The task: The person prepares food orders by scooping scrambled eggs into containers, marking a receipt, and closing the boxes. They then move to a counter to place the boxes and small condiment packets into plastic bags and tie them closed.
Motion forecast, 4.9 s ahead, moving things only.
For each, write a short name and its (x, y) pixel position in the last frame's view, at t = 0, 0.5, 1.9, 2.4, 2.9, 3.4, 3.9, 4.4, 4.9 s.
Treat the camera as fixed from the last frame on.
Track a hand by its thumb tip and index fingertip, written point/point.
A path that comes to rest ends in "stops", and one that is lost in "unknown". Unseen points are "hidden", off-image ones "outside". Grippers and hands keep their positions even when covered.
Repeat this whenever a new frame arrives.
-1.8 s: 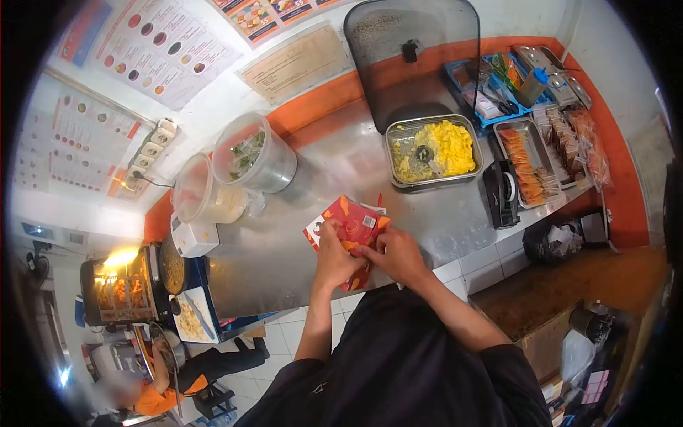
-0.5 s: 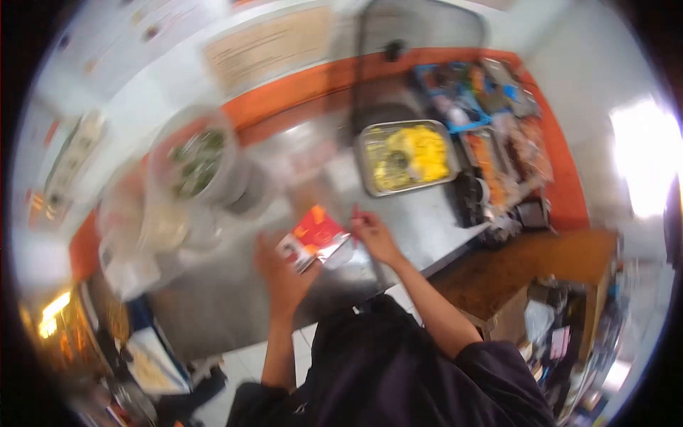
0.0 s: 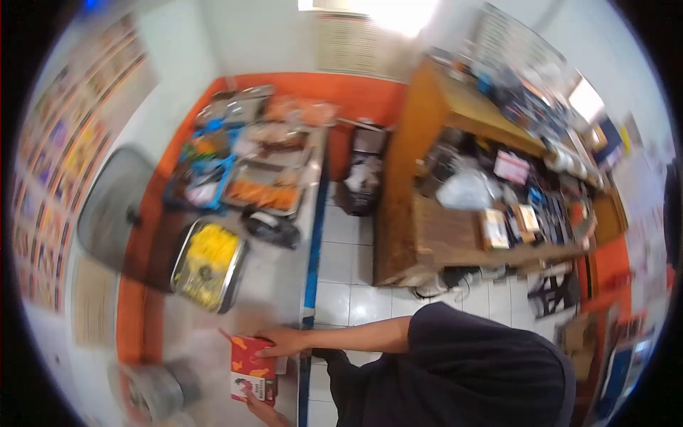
red food box with chicken logo: (253, 369) (457, 240) (464, 229) stops
clear plastic carrier bag: hidden hidden (507, 190) (516, 262) (513, 262) (514, 253) (517, 252) (515, 264) (535, 251)
left hand: (240, 388)/(243, 381) (452, 231)/(446, 235) (510, 186)/(504, 178) (524, 253)/(505, 246) (524, 265)/(505, 255) (524, 248)/(505, 248) (526, 247)/(506, 246) (531, 265)/(513, 262) (551, 264)/(543, 266)
right hand: (257, 356)/(257, 338) (475, 247)/(470, 248) (556, 272)/(553, 271) (516, 178)/(514, 174) (506, 165)/(505, 160) (510, 171)/(506, 165) (512, 172)/(510, 165) (521, 176)/(517, 172) (538, 236)/(522, 233)

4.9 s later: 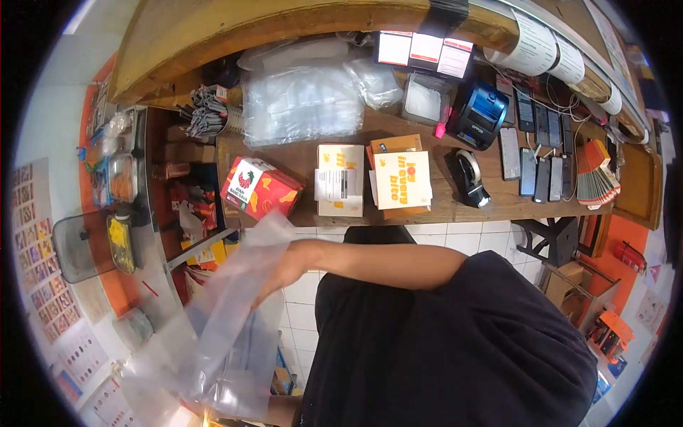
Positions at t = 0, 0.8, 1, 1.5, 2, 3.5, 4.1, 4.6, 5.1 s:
clear plastic carrier bag: (224, 331) (315, 303) (304, 310) (315, 338) (286, 302) (298, 316) (237, 299) (211, 266) (207, 307)
small white box with yellow lettering: (402, 179) (402, 179) (402, 179) (402, 179) (402, 179) (416, 166) (339, 94) stops
orange and navy box with receipt: (397, 149) (397, 149) (397, 149) (397, 149) (397, 149) (397, 149) (397, 149) (391, 159) (276, 92)
left hand: (185, 375)/(168, 369) (296, 343)/(283, 350) (251, 354)/(241, 351) (284, 363)/(246, 342) (274, 357)/(248, 347) (270, 352)/(239, 339) (210, 331)/(188, 315) (176, 297)/(162, 264) (182, 336)/(163, 314)
right hand: (253, 307)/(227, 285) (335, 344)/(339, 335) (392, 286)/(409, 283) (332, 318)/(309, 300) (354, 232)/(334, 232) (421, 180)/(430, 160) (351, 103)/(370, 79) (376, 179)/(420, 127) (266, 115)/(276, 76)

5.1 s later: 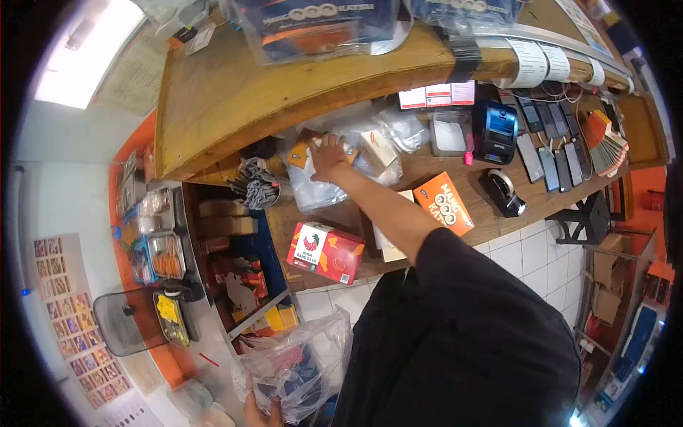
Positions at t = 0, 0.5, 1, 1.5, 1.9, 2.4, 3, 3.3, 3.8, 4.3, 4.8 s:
clear plastic carrier bag: (297, 366) (322, 341) (504, 239) (476, 225) (472, 235) (466, 225) (443, 254) (461, 259) (467, 221) (475, 226) (489, 226)
orange and navy box with receipt: (318, 156) (324, 158) (324, 158) (324, 158) (324, 158) (324, 158) (315, 156) (368, 193) (461, 231) (455, 221) (455, 221)
orange and navy katsu box: (444, 205) (454, 206) (575, 201) (475, 236) (452, 226) (459, 224) (459, 224) hidden hidden hidden hidden
left hand: (274, 399)/(250, 381) (301, 387)/(282, 366) (498, 266)/(508, 206) (454, 257)/(455, 217) (443, 267)/(441, 209) (428, 251)/(426, 206) (418, 267)/(430, 229) (427, 271)/(435, 248) (436, 272)/(433, 220) (451, 264)/(450, 212) (457, 264)/(460, 223)
right hand: (314, 179)/(314, 141) (425, 211)/(446, 180) (568, 217)/(594, 173) (494, 264)/(493, 218) (450, 244)/(444, 216) (493, 230)/(487, 222) (315, 178)/(316, 134) (384, 233)/(383, 145) (471, 246)/(461, 208) (512, 232)/(507, 216) (551, 242)/(551, 239)

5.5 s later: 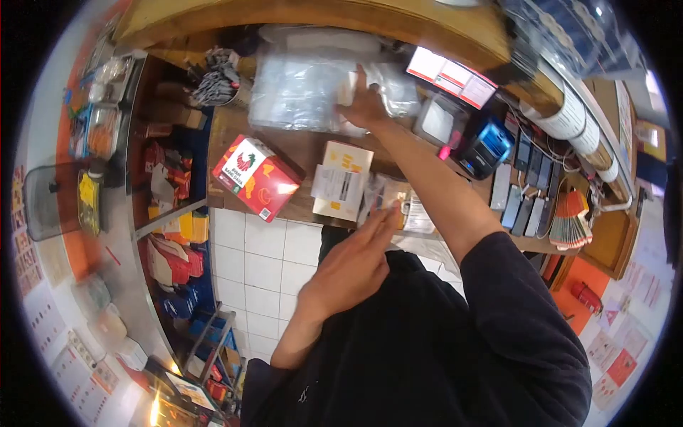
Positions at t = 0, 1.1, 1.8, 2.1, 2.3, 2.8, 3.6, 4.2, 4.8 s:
clear plastic carrier bag: (397, 208) (429, 217) (444, 236) (425, 223) (431, 218) (435, 204) (435, 204) (446, 212) (451, 203)
small white box with yellow lettering: (348, 94) (455, 247) (422, 224) (421, 217) stops
small clear bag of condiments: hidden hidden hidden hidden hidden hidden (474, 218) (445, 202) hidden
left hand: (380, 256)/(395, 203) (398, 271)/(416, 217) (408, 270)/(428, 222) (383, 259)/(407, 216) (336, 145)/(340, 140) (311, 15)/(306, 6) (437, 206)/(441, 159) (415, 239)/(436, 216) (400, 104)/(413, 75)
right hand: (335, 109)/(363, 69) (464, 242)/(442, 222) (427, 216)/(421, 198) (480, 257)/(482, 255) (478, 278)/(475, 270) (499, 246)/(500, 247) (490, 223)/(494, 222) (421, 194)/(426, 197) (489, 266)/(501, 254)

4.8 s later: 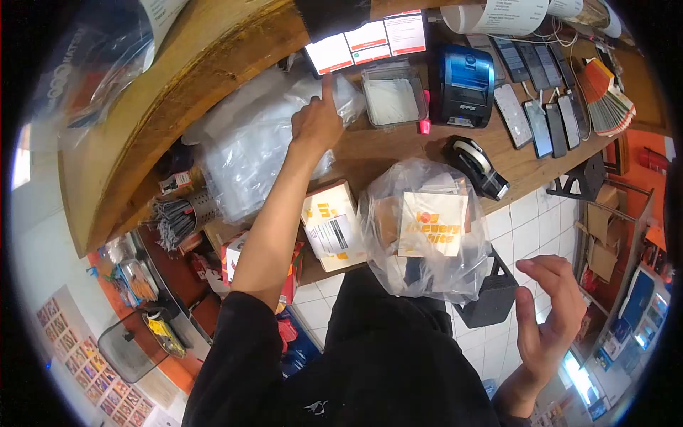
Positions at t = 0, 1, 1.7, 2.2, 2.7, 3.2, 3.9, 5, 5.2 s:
clear plastic carrier bag: (425, 230) (415, 220) (430, 270) (427, 267) (431, 249) (443, 281) (418, 256) (415, 211) (414, 203)
left hand: (333, 116)/(323, 75) (446, 289)/(435, 232) (410, 350)/(397, 321) (361, 325)/(298, 259) (412, 261)/(410, 234) (406, 274)/(401, 243) (445, 258)/(418, 227) (441, 230)/(446, 202) (444, 222)/(440, 198)
right hand: (514, 292)/(527, 270) (438, 275)/(443, 247) (495, 253)/(500, 244) (516, 302)/(542, 225) (420, 264)/(419, 245) (424, 315)/(411, 274) (417, 277)/(399, 258) (369, 77)/(369, 68) (395, 61)/(394, 54)

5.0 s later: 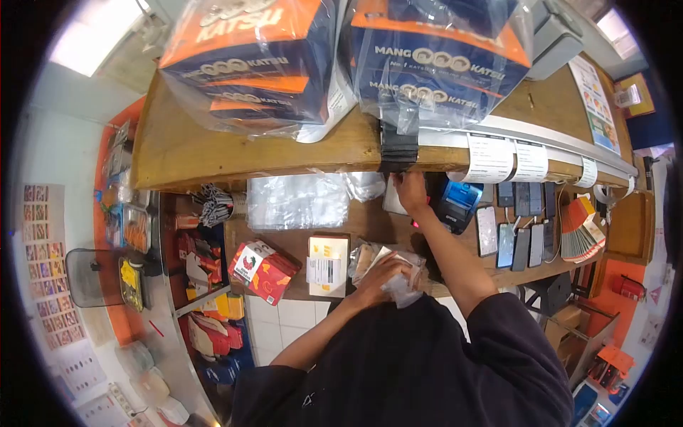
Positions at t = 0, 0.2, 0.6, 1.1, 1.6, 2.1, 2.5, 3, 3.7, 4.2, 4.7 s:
clear plastic carrier bag: (388, 272) (390, 268) (394, 273) (386, 282) (390, 286) (393, 287) (389, 283) (388, 279) (393, 284) (399, 280) (400, 278)
left hand: (401, 290)/(409, 274) (405, 286)/(407, 271) (395, 280)/(393, 276) (398, 284)/(394, 282) (394, 290)/(398, 284) (393, 291)/(397, 286) (387, 297)/(394, 290) (382, 289)/(384, 280) (375, 294)/(380, 283) (389, 294)/(388, 283) (389, 289)/(389, 282)
right hand: (395, 177)/(397, 171) (415, 174)/(417, 169) (432, 241)/(431, 238) (404, 282)/(406, 277) (405, 288)/(407, 284) (431, 297)/(432, 293) (394, 285)/(394, 280) (392, 292)/(389, 279) (390, 291)/(391, 283) (401, 299)/(400, 292) (396, 297)/(397, 289)

